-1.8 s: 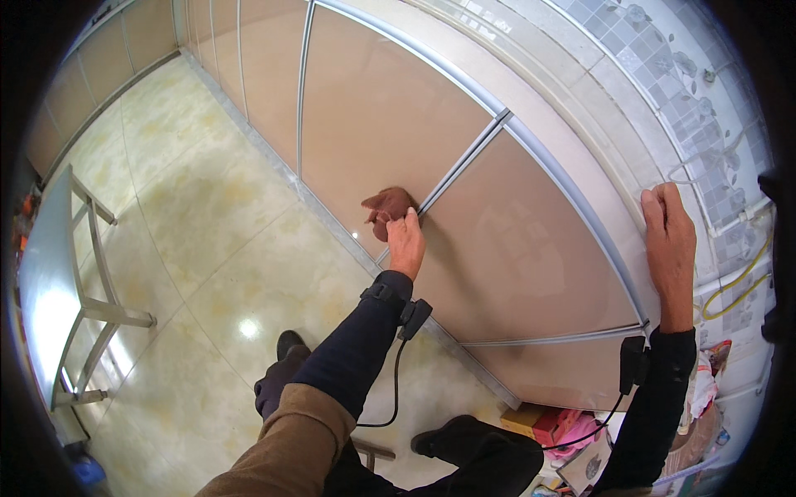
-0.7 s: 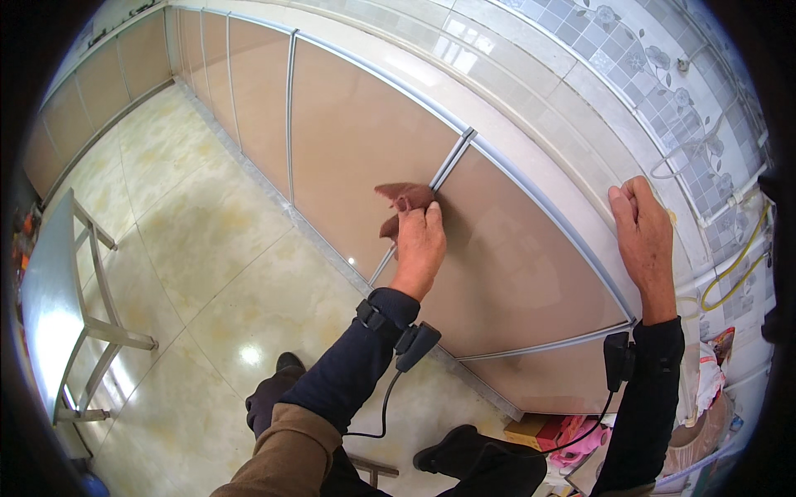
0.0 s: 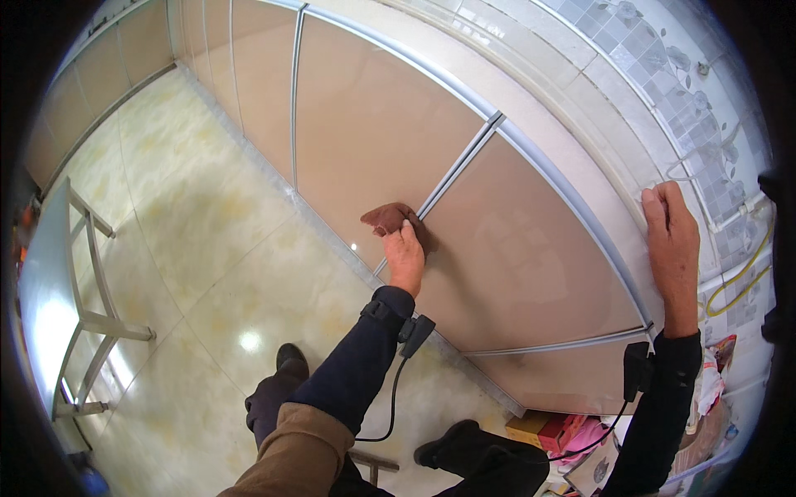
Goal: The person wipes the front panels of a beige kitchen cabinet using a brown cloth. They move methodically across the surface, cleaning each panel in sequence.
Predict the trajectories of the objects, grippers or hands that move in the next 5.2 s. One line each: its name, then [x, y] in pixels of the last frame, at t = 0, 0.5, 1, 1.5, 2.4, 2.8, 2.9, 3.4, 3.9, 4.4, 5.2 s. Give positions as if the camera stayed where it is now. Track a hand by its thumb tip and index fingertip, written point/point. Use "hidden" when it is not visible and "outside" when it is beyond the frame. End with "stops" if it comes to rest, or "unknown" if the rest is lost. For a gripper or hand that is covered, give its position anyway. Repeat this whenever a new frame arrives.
brown cloth: [396, 221] [384, 266] [382, 273] [385, 282] [371, 261] [394, 221] [406, 210] [392, 225] [439, 159] [424, 190] [462, 147]
left hand: [405, 220]/[411, 232] [385, 257]/[393, 262] [384, 265]/[383, 265] [386, 277]/[391, 280] [381, 264]/[380, 263] [416, 239]/[403, 228] [422, 235]/[408, 219] [411, 237]/[397, 223] [449, 190]/[442, 159] [434, 218]/[424, 184] [460, 187]/[472, 152]
right hand: [649, 192]/[656, 206] [668, 197]/[670, 210] [686, 207]/[683, 209] [694, 208]/[691, 210] [692, 208]/[687, 213] [691, 206]/[686, 213] [691, 206]/[687, 213] [674, 203]/[672, 212] [644, 192]/[650, 202] [629, 209]/[647, 217] [627, 239]/[649, 226]

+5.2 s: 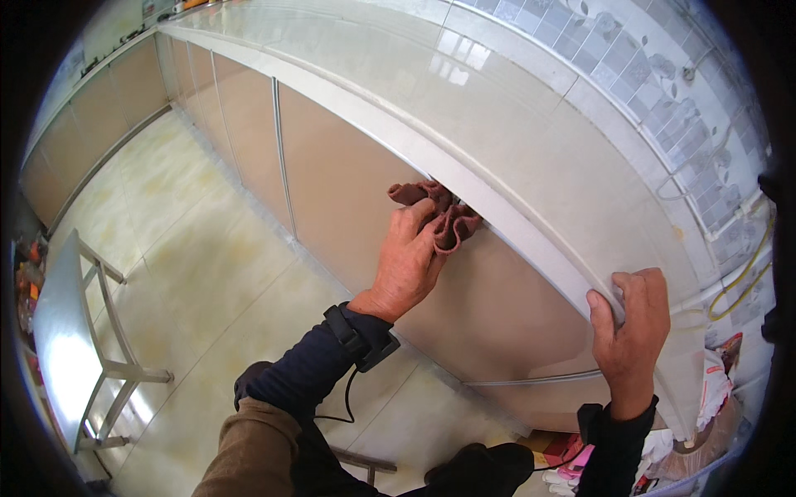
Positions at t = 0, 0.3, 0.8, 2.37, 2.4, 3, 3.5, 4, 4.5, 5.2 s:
brown cloth: [438, 211] [424, 197] [448, 214] [323, 116] [320, 114] [299, 117] [416, 203] [302, 135] [401, 228] [338, 260]
left hand: [439, 249]/[447, 218] [424, 227]/[423, 193] [432, 242]/[446, 204] [324, 129]/[326, 97] [320, 125]/[320, 94] [317, 127]/[314, 109] [432, 241]/[426, 189] [335, 141]/[326, 127] [420, 246]/[394, 213] [340, 257]/[352, 256]
right hand: [597, 297]/[620, 283] [590, 284]/[620, 263] [594, 280]/[621, 254] [593, 284]/[624, 259] [593, 284]/[624, 259] [589, 282]/[620, 256] [591, 281]/[620, 257] [597, 286]/[622, 260] [592, 279]/[618, 254] [593, 276]/[619, 253]

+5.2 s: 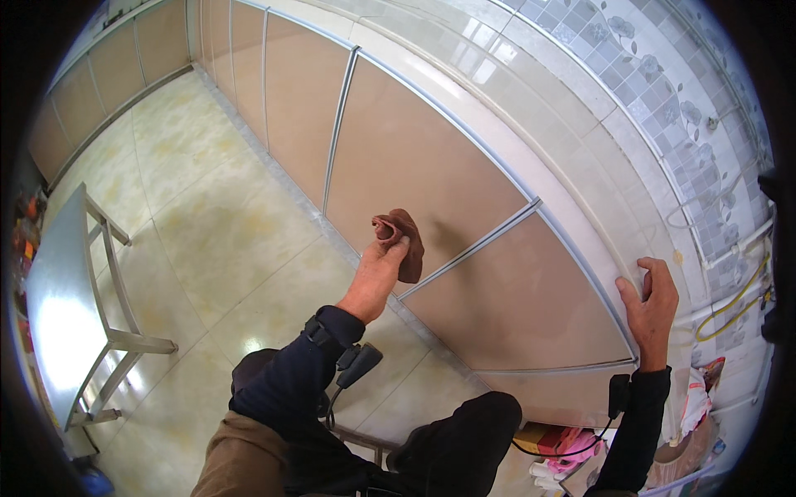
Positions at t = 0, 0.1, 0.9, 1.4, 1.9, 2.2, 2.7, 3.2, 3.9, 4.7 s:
brown cloth: [400, 241] [393, 242] [358, 222] [389, 213] [452, 210] [448, 208] [350, 173] [363, 140] [347, 194] [421, 239]
left hand: [405, 238]/[413, 239] [395, 237]/[405, 237] [356, 217]/[365, 215] [391, 209]/[393, 201] [456, 234]/[460, 206] [451, 222]/[457, 198] [357, 181]/[356, 166] [372, 155]/[371, 135] [358, 203]/[355, 195] [430, 257]/[425, 246]
right hand: [621, 281]/[642, 265] [622, 281]/[642, 265] [496, 348]/[500, 348] [412, 303]/[415, 300] [429, 313]/[432, 309] [429, 316]/[432, 312] [448, 323]/[451, 320] [446, 325]/[448, 322] [445, 325]/[448, 322] [430, 321]/[433, 317]

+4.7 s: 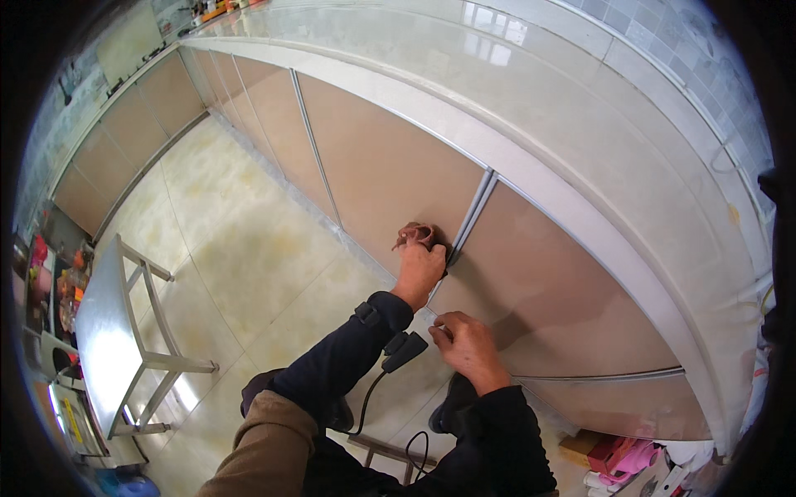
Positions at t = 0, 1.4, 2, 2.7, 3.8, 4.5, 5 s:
brown cloth: [423, 240] [396, 220] [410, 255] [422, 300] [367, 251] [358, 177] [360, 226]
left hand: [435, 257]/[430, 246] [395, 220]/[398, 214] [413, 257]/[405, 252] [425, 300]/[420, 293] [370, 250]/[367, 244] [374, 195]/[360, 174] [369, 227]/[355, 217]
right hand: [435, 329]/[440, 324] [436, 332]/[441, 327] [446, 337]/[451, 331] [454, 346]/[458, 338] [450, 339]/[452, 329] [450, 344]/[452, 336] [457, 346]/[460, 337]

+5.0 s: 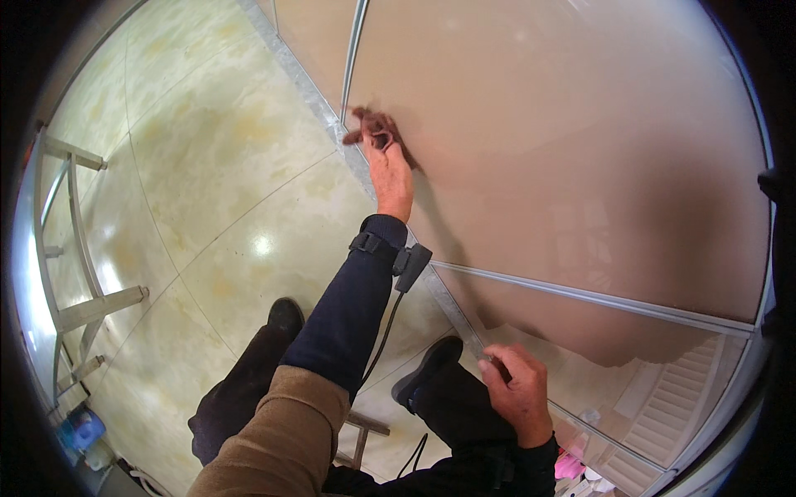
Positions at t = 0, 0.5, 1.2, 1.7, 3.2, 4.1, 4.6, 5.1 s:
brown cloth: [377, 132] [400, 137] [516, 133] [484, 138] [588, 185] [574, 178] [594, 183] [440, 202]
left hand: [392, 139]/[372, 116] [427, 151]/[412, 124] [535, 187]/[510, 111] [514, 175]/[478, 119] [596, 237]/[577, 144] [587, 241]/[587, 168] [589, 255]/[616, 197] [453, 205]/[444, 183]

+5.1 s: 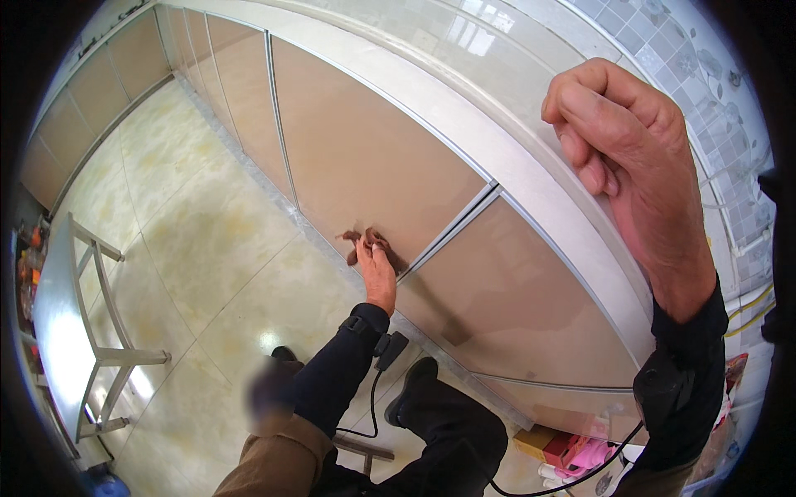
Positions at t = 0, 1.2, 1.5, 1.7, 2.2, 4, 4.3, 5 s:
brown cloth: [369, 246] [454, 197] [423, 230] [405, 258] [403, 268] [384, 130] [335, 107] [359, 251]
left hand: [377, 245]/[371, 233] [470, 220]/[460, 180] [437, 249]/[433, 226] [419, 270]/[410, 252] [402, 274]/[399, 261] [404, 178]/[406, 134] [353, 134]/[340, 91] [347, 247]/[357, 219]
right hand: [566, 86]/[550, 120] [561, 93]/[545, 125] [559, 96]/[542, 126] [564, 93]/[546, 125] [566, 94]/[549, 125] [559, 107]/[546, 132] [555, 110]/[542, 134] [548, 100]/[532, 123]

